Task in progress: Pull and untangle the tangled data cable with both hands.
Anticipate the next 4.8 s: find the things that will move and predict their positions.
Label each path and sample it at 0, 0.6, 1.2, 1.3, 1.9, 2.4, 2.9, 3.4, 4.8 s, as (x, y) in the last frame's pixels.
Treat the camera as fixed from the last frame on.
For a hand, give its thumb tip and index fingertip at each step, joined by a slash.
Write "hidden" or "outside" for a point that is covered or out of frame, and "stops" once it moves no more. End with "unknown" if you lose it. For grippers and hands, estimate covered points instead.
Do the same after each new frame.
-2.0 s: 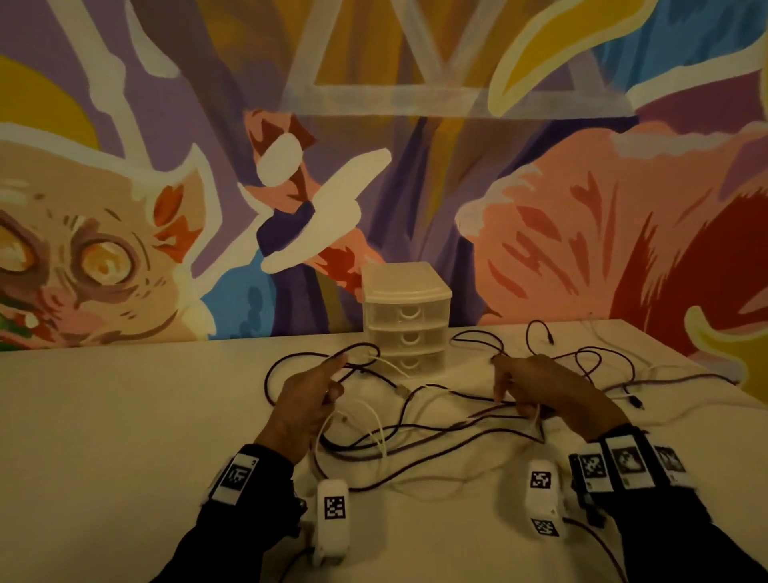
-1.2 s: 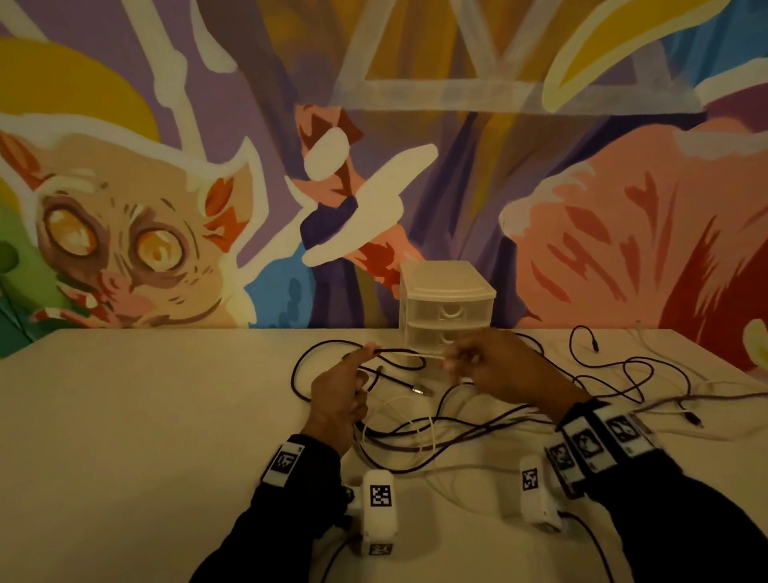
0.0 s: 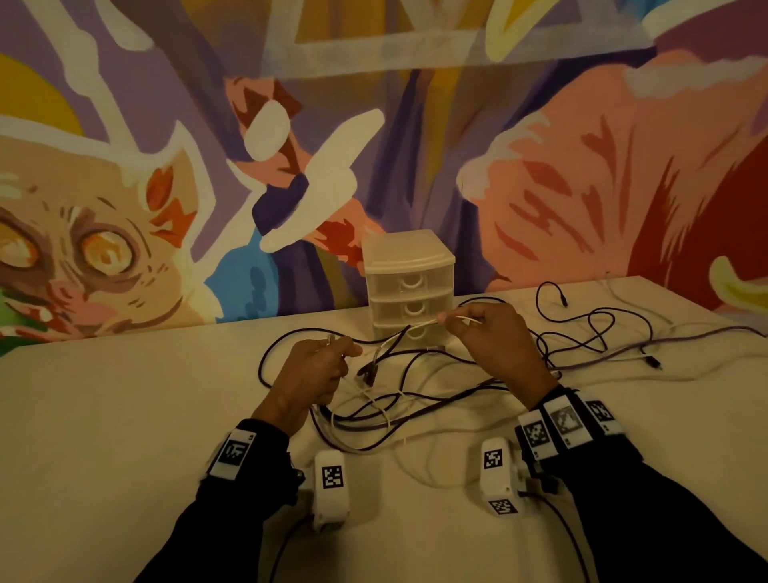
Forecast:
bundle of black and white data cables: (438, 394) (436, 395) (435, 395) (435, 391) (441, 380) (418, 380) (377, 380) (414, 375) (433, 387)
left hand: (358, 347)/(352, 363) (336, 328)/(348, 337) (397, 357)/(370, 354) (387, 362)/(364, 357) (353, 340)/(340, 339) (325, 330)/(331, 323) (317, 312)/(303, 329) (279, 318)/(300, 325) (291, 317)/(306, 344)
right hand: (443, 312)/(444, 316) (441, 313)/(442, 316) (441, 312)/(441, 316) (442, 314)/(444, 318) (600, 278)/(606, 274) (441, 336)/(444, 324) (371, 402)/(384, 400) (441, 342)/(436, 361) (666, 89)/(662, 100)

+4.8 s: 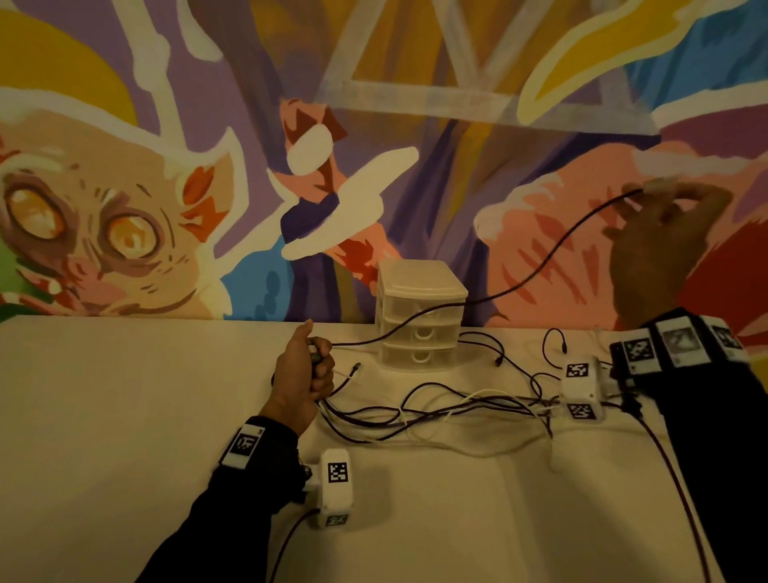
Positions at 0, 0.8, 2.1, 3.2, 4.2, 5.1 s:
bundle of black and white data cables: (444, 409) (410, 421) (425, 392) (449, 389) (448, 402) (424, 400)
left hand: (312, 326)/(325, 353) (369, 324)/(366, 361) (292, 326)/(300, 339) (296, 323)/(299, 333) (338, 328)/(345, 345) (345, 337)/(349, 331)
right hand: (676, 184)/(671, 191) (383, 366)/(398, 356) (516, 313)/(513, 298) (557, 365)/(575, 362) (354, 456)/(381, 446) (397, 334)/(370, 391)

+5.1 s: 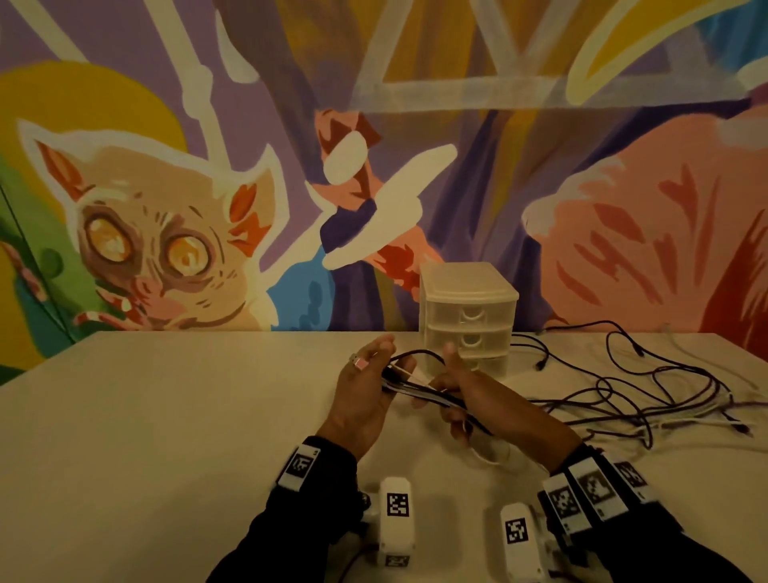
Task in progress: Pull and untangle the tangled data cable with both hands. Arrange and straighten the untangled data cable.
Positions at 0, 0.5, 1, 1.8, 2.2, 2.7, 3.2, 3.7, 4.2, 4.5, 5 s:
bundle of black and white data cables: (474, 415) (440, 407) (431, 407) (460, 418) (505, 404) (443, 370) (479, 375) (490, 401) (495, 404) (487, 405) (513, 392)
left hand: (386, 347)/(390, 340) (352, 355)/(368, 359) (373, 352)/(383, 351) (369, 352)/(382, 343) (352, 334)/(370, 333) (318, 292)/(315, 310) (316, 299)/(317, 313) (316, 303)/(318, 317) (314, 305)/(317, 321) (302, 306)/(304, 321) (306, 304)/(309, 320)
right hand: (440, 343)/(414, 404) (399, 376)/(409, 403) (387, 372)/(400, 401) (385, 363)/(408, 405) (384, 382)/(392, 421) (440, 381)/(457, 391) (511, 358)/(496, 343) (464, 379)/(463, 381) (474, 347)/(466, 340) (556, 402)/(549, 391) (641, 301)/(656, 300)

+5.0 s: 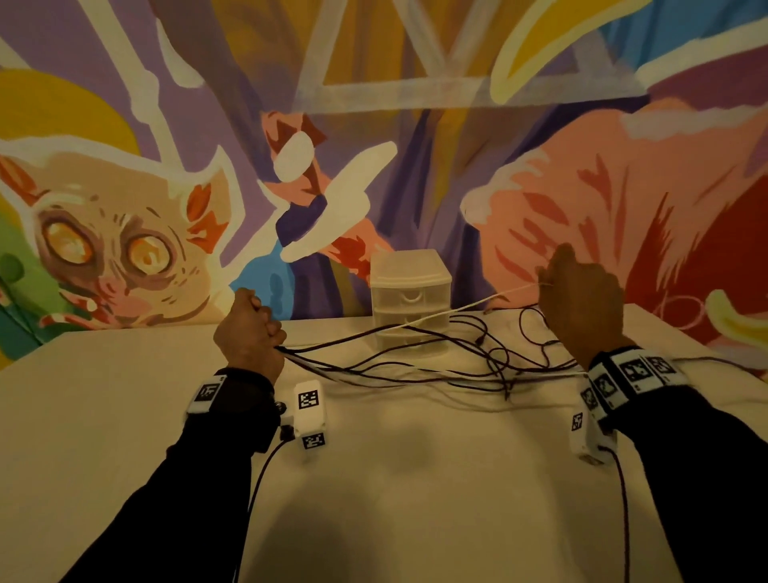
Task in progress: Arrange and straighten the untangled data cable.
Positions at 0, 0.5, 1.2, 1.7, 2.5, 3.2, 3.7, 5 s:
bundle of black and white data cables: (438, 361) (424, 379) (384, 345) (402, 342) (415, 345) (427, 320) (412, 340) (432, 342)
left hand: (257, 295)/(258, 309) (268, 292)/(268, 303) (264, 320)/(269, 333) (378, 298)/(395, 327) (357, 346)/(342, 374) (375, 310)/(370, 304) (346, 333)/(329, 347) (420, 326)/(416, 349)
right hand: (545, 278)/(556, 277) (357, 388)/(358, 320) (395, 336)/(414, 352) (389, 342)/(400, 360) (463, 349)/(458, 355) (494, 343)/(494, 344) (479, 342)/(479, 349) (479, 331)/(482, 366)

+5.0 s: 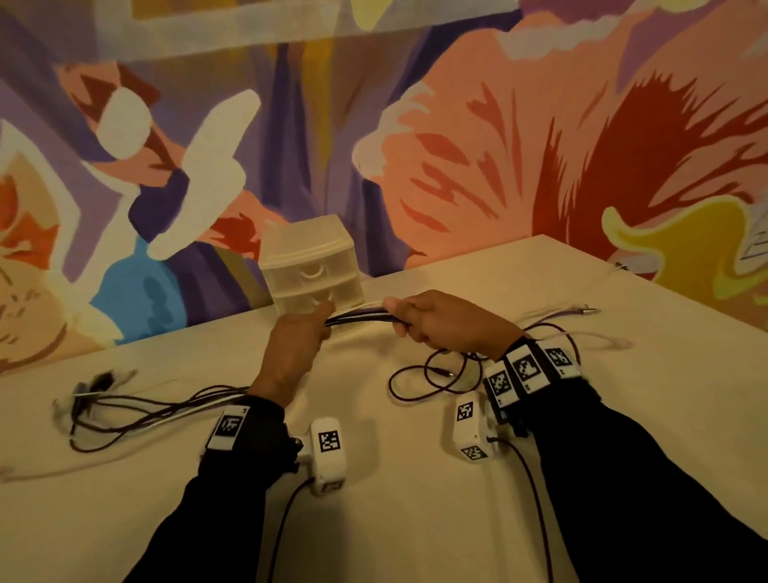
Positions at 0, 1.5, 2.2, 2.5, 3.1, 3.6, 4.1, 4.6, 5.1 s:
bundle of black and white data cables: (342, 319) (333, 321) (321, 318) (324, 317) (320, 320) (301, 317) (305, 318) (296, 318) (288, 325)
left hand: (328, 303)/(328, 330) (325, 292)/(332, 319) (309, 295)/(317, 320) (307, 296)/(315, 320) (306, 296)/(315, 320) (293, 296)/(303, 324) (289, 295)/(298, 334) (283, 297)/(292, 331) (276, 302)/(280, 323)
right hand: (388, 295)/(401, 332) (433, 322)/(427, 307) (464, 254)/(449, 244) (471, 254)/(459, 255) (405, 284)/(408, 271) (341, 312)/(353, 330) (408, 289)/(415, 285) (404, 288)/(413, 301) (432, 298)/(427, 325)

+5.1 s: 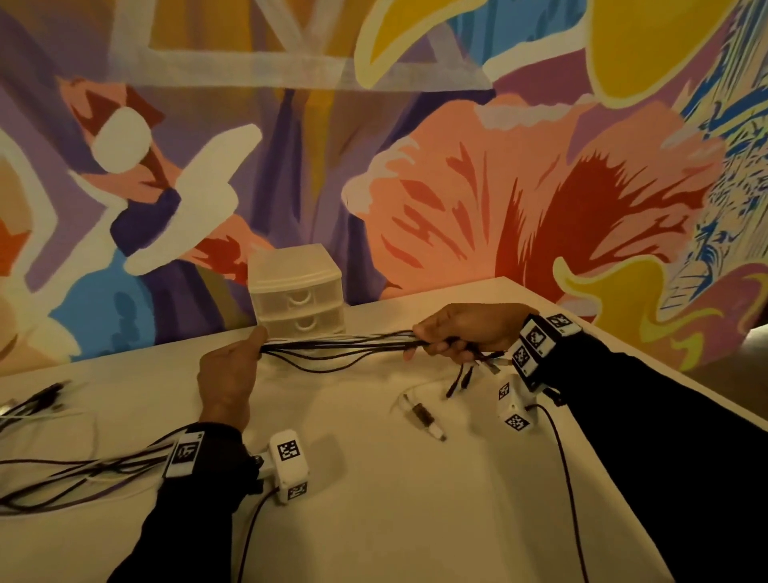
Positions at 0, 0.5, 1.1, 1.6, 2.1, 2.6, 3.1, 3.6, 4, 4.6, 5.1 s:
bundle of black and white data cables: (276, 349) (299, 345) (329, 324) (316, 344) (313, 352) (309, 355) (336, 356) (321, 360) (323, 362) (313, 366) (319, 361)
left hand: (264, 325)/(266, 346) (289, 322)/(294, 349) (323, 301)/(324, 328) (304, 320)/(303, 355) (300, 324)/(298, 354) (301, 327)/(298, 365) (326, 338)/(322, 371) (312, 342)/(311, 385) (306, 355)/(305, 364) (283, 360)/(284, 388) (221, 369)/(219, 388)
right hand: (414, 330)/(408, 355) (418, 336)/(426, 319) (417, 328)/(426, 324) (479, 315)/(478, 297) (473, 345)/(478, 307) (325, 384)/(319, 359) (374, 362)/(400, 352) (354, 347)/(375, 347) (318, 386)/(319, 371) (318, 407)/(322, 379) (324, 385)/(339, 353)

